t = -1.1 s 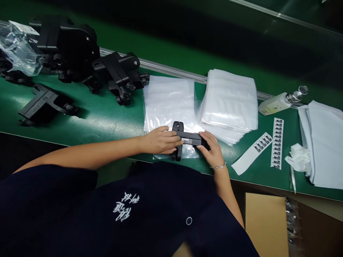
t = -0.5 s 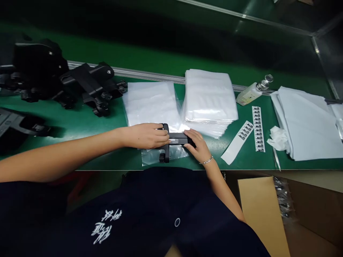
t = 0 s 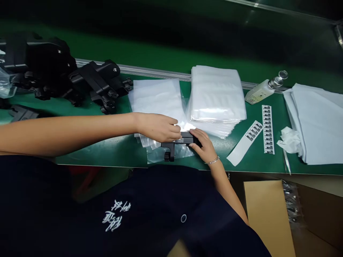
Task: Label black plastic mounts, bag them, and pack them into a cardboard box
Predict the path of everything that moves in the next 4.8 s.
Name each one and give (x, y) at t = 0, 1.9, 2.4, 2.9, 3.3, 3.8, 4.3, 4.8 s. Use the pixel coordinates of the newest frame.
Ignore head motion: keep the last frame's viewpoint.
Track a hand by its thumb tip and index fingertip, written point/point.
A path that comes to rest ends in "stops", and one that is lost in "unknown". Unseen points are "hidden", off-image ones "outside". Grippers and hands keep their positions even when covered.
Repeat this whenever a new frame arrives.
slim metal utility knife: hidden hidden hidden hidden (227, 135) (209, 150) (214, 155) (211, 152)
right hand: (189, 144)/(189, 131) outside unknown

